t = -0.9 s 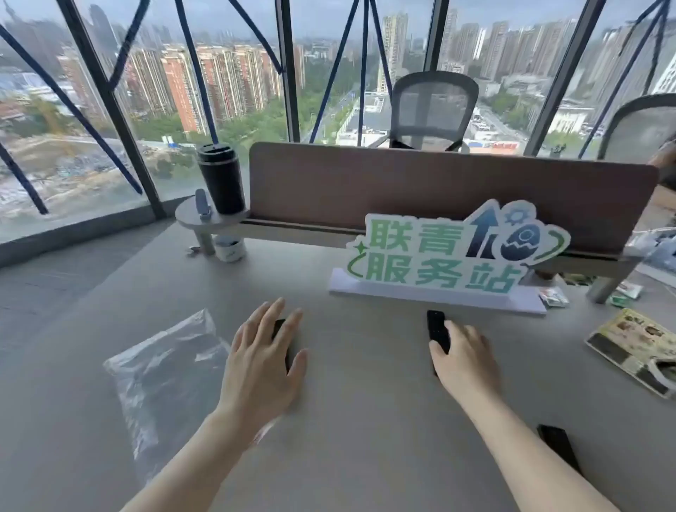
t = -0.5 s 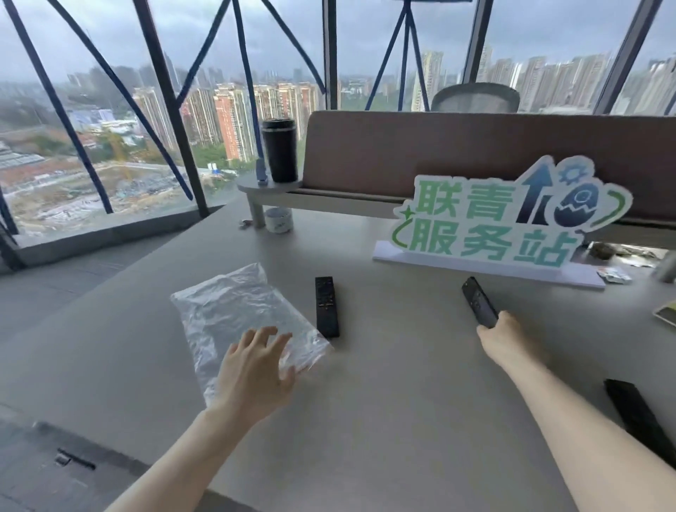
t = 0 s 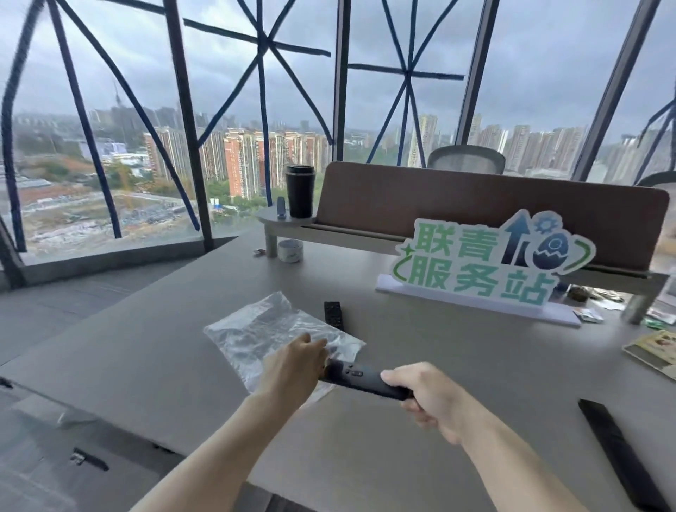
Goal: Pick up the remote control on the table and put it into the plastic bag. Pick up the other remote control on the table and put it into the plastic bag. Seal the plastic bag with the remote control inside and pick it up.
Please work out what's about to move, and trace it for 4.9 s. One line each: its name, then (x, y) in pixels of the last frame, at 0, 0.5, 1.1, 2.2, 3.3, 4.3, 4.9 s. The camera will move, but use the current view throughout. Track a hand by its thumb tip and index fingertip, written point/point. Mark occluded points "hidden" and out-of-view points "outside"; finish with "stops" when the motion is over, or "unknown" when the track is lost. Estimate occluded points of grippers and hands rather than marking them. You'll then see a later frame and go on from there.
clear plastic zip bag: (277, 343) (263, 352) (266, 352) (344, 371) (342, 383) (381, 335) (448, 374)
black remote control: (364, 380) (283, 367) (283, 367) hidden hidden hidden hidden
black remote control: (334, 319) (334, 319) (369, 339) hidden hidden hidden hidden
black remote control: (621, 454) (621, 454) (621, 454) (606, 433) (409, 397) hidden hidden
left hand: (324, 348)/(321, 355) (277, 335)/(281, 341) (291, 334)/(290, 351) (413, 355)/(390, 380) (414, 381)/(408, 403) (355, 294)/(356, 284) (373, 297)/(378, 292)
right hand: (384, 377)/(398, 389) (361, 332)/(358, 352) (378, 342)/(374, 364) (612, 434)/(638, 448) (436, 402)/(442, 397) (484, 298)/(459, 289) (547, 278)/(522, 277)

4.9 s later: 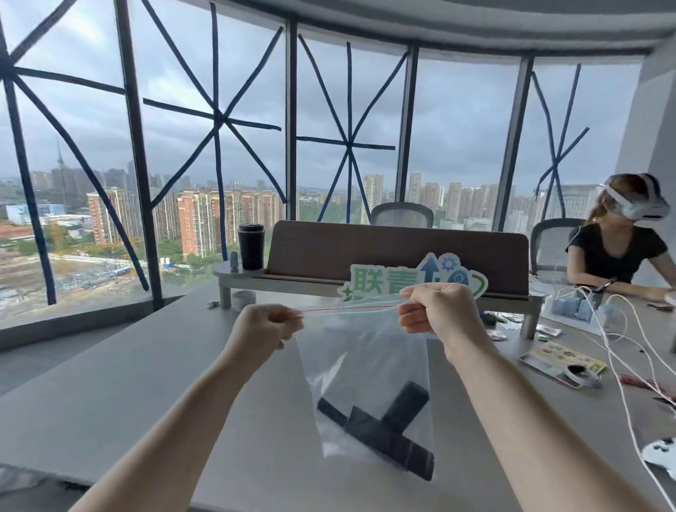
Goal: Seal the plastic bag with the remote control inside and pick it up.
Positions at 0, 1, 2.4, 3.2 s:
clear plastic zip bag: (368, 382) (392, 372) (336, 341) (275, 285)
left hand: (302, 323)/(305, 318) (367, 288)/(369, 288) (284, 264)/(296, 262) (229, 250)/(233, 247)
right hand: (416, 297)/(401, 297) (376, 287)/(380, 292) (410, 292)/(409, 302) (312, 243)/(315, 253)

